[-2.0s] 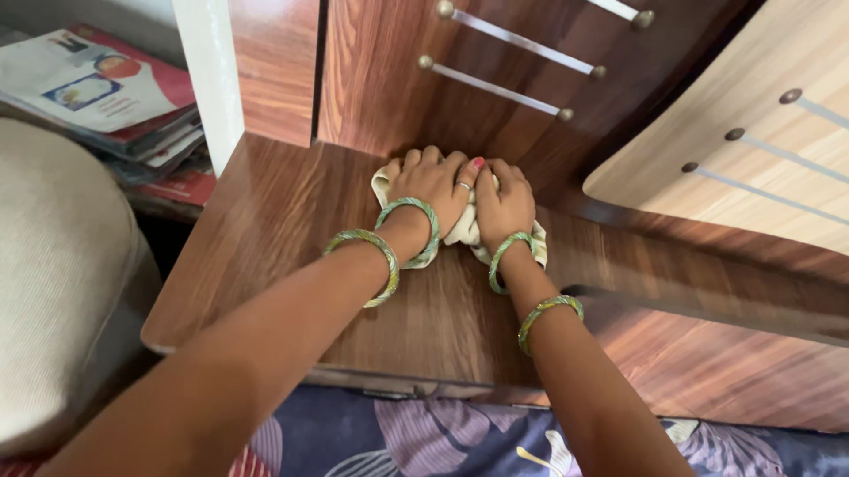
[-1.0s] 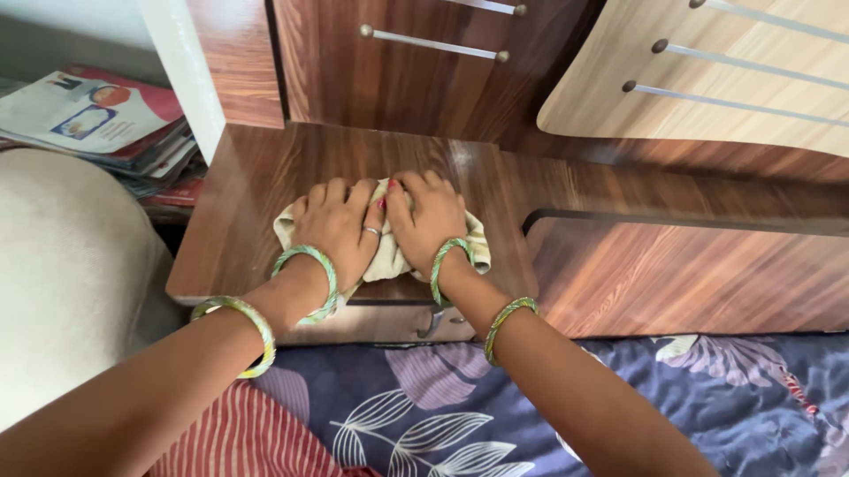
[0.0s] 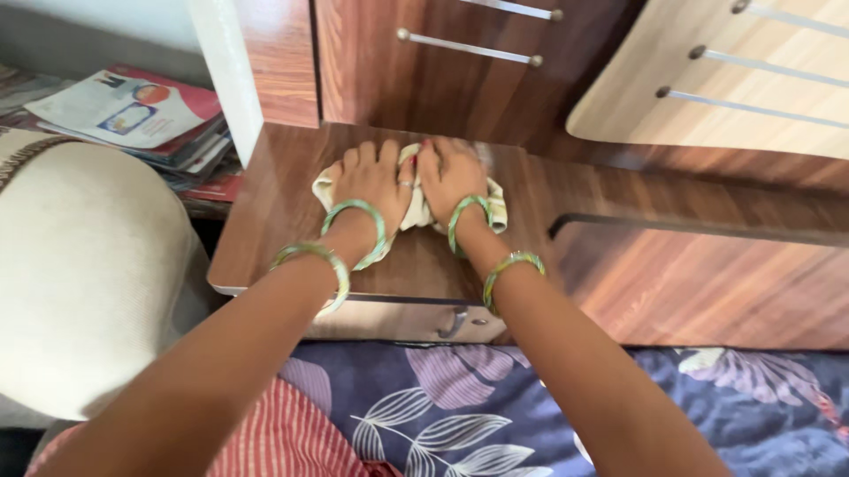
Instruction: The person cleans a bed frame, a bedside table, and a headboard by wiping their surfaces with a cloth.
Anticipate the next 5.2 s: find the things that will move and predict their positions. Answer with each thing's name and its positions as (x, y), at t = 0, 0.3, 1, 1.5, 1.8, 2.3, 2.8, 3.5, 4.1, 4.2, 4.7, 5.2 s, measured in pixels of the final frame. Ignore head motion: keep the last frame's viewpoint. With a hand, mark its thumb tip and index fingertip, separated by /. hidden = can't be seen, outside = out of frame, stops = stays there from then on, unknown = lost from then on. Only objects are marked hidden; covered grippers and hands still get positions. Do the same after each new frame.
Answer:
cream and olive cleaning cloth: (413, 196) (434, 227) (441, 168) (400, 229) (381, 202) (366, 162) (335, 199) (344, 159) (329, 203) (328, 211) (325, 206) (331, 160)
left hand: (409, 162)/(395, 155) (431, 193)/(415, 180) (439, 134)/(423, 132) (399, 201)/(390, 173) (380, 175)/(375, 154) (364, 128)/(357, 122) (331, 168)/(326, 145) (337, 128)/(327, 119) (319, 173)/(302, 161) (318, 180)/(299, 170) (315, 175)/(298, 162) (322, 129)/(308, 113)
right hand: (425, 144)/(427, 147) (447, 175)/(447, 172) (460, 113)/(460, 125) (425, 179)/(432, 177) (404, 152)/(412, 151) (386, 103)/(393, 120) (353, 148)/(367, 153) (357, 102)/(365, 119) (343, 148)/(354, 156) (341, 155)/(351, 160) (338, 151)/(350, 160) (343, 104)/(353, 114)

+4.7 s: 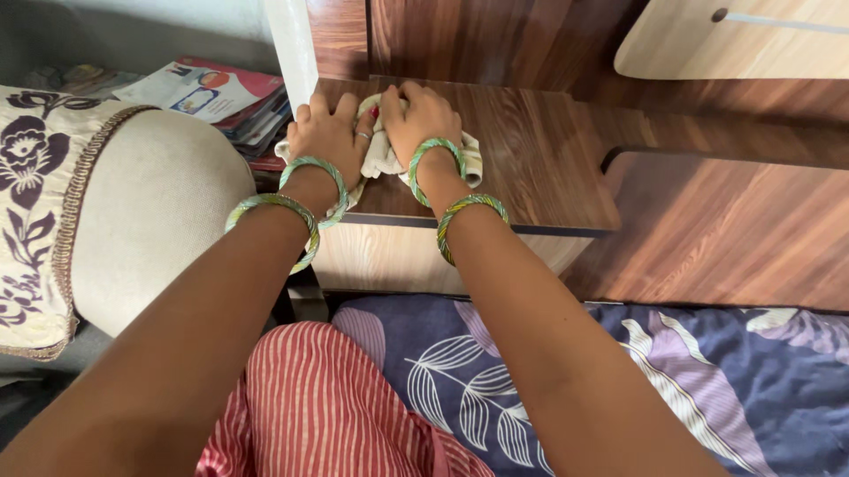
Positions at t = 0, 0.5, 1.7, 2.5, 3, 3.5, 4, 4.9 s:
cream and olive cleaning cloth: (378, 148) (381, 112) (445, 115) (443, 121) (442, 132) (443, 95) (443, 111) (445, 92)
left hand: (370, 116)/(353, 108) (373, 80)/(359, 68) (437, 81)/(421, 74) (435, 96)/(416, 90) (434, 104)/(414, 96) (433, 64)/(417, 59) (430, 83)/(410, 81) (433, 67)/(420, 61)
right hand: (391, 91)/(400, 104) (392, 55)/(401, 68) (456, 58)/(459, 71) (462, 65)/(464, 82) (461, 73)/(463, 86) (456, 41)/(460, 59) (457, 55)/(459, 71) (459, 39)/(463, 60)

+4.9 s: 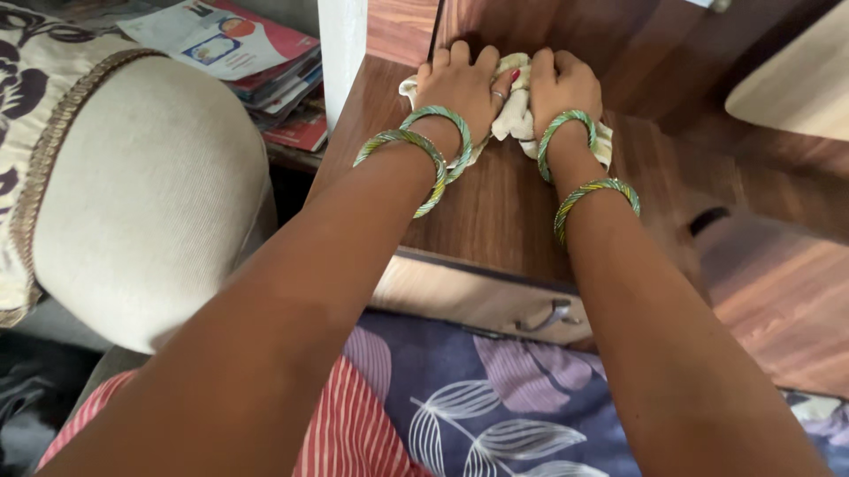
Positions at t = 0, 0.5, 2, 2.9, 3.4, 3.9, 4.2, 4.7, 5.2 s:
cream and olive cleaning cloth: (512, 109) (508, 121) (507, 117) (580, 180) (546, 117) (472, 207) (595, 283) (407, 236) (557, 276)
left hand: (506, 78)/(489, 65) (505, 86)/(484, 77) (511, 92)/(498, 74) (599, 181)/(574, 135) (554, 104)/(535, 76) (463, 227)/(457, 156) (554, 319)/(587, 232) (388, 272)/(403, 200) (523, 293)/(544, 254)
right hand: (546, 51)/(541, 75) (545, 57)/(542, 78) (540, 55)/(542, 69) (610, 128)/(601, 131) (575, 69)/(577, 74) (469, 226)/(495, 142) (567, 341)/(615, 247) (416, 285)/(438, 205) (549, 322)/(591, 245)

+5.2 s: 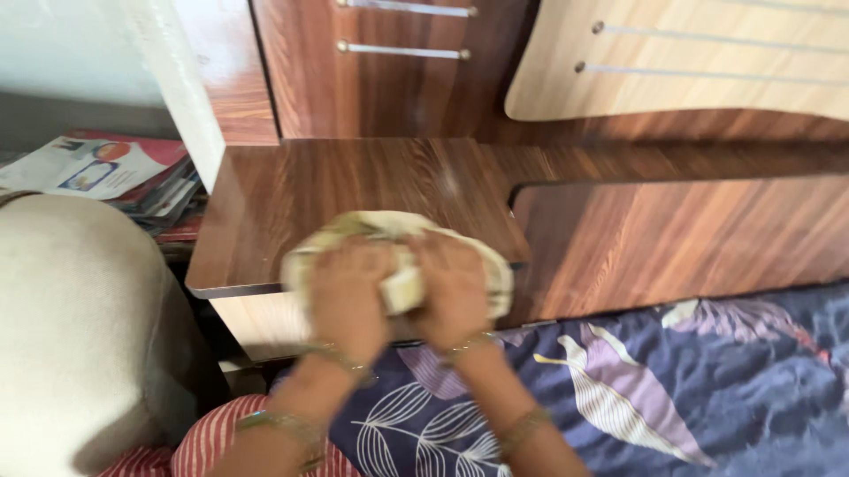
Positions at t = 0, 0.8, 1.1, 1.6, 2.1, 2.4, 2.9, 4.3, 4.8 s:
cream and olive cleaning cloth: (398, 269) (274, 286) (419, 269) (423, 266) (316, 282) (421, 243) (361, 162) (328, 148) (315, 169)
left hand: (381, 291)/(385, 256) (270, 306)/(266, 254) (421, 301)/(419, 263) (410, 275)/(418, 259) (310, 312)/(303, 249) (422, 275)/(409, 212) (362, 171)/(347, 136) (318, 146)/(296, 112) (314, 183)/(293, 147)
right hand: (406, 305)/(407, 238) (287, 300)/(287, 243) (422, 303)/(418, 248) (421, 293)/(428, 243) (330, 317)/(322, 246) (434, 276)/(427, 215) (365, 164)/(375, 127) (331, 134)/(349, 101) (322, 168)/(344, 125)

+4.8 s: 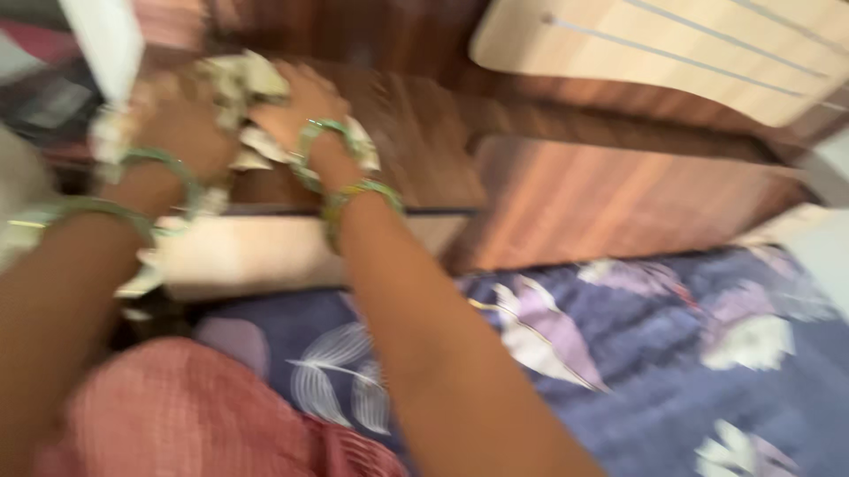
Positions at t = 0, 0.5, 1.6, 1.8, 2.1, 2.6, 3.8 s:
cream and olive cleaning cloth: (239, 113) (227, 131) (266, 160) (361, 206) (477, 203) (526, 167) (544, 155)
left hand: (236, 131)/(209, 81) (214, 126)/(170, 83) (273, 193)/(236, 140) (353, 233)/(327, 178) (463, 224)/(452, 176) (515, 173)/(529, 138) (535, 168)/(518, 141)
right hand: (248, 114)/(277, 62) (232, 113)/(264, 75) (289, 174)/(305, 120) (382, 227)/(394, 170) (494, 221)/(503, 170) (542, 194)/(550, 137) (563, 182)/(567, 140)

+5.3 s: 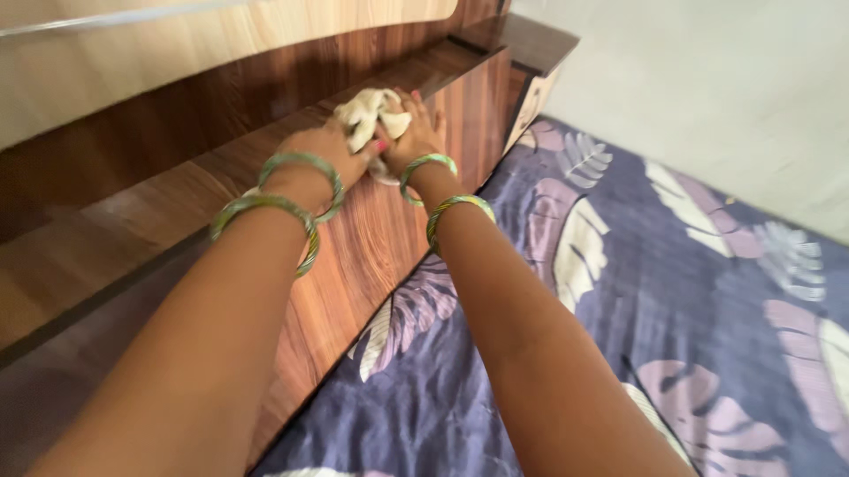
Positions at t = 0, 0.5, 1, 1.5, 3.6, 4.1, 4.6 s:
cream and olive cleaning cloth: (367, 126) (142, 233) outside outside hidden hidden hidden
left hand: (383, 143)/(338, 115) (137, 270)/(101, 253) outside outside unknown
right hand: (370, 123)/(385, 92) (157, 237)/(193, 167) (39, 250)/(83, 174) (29, 206)/(92, 195) unknown

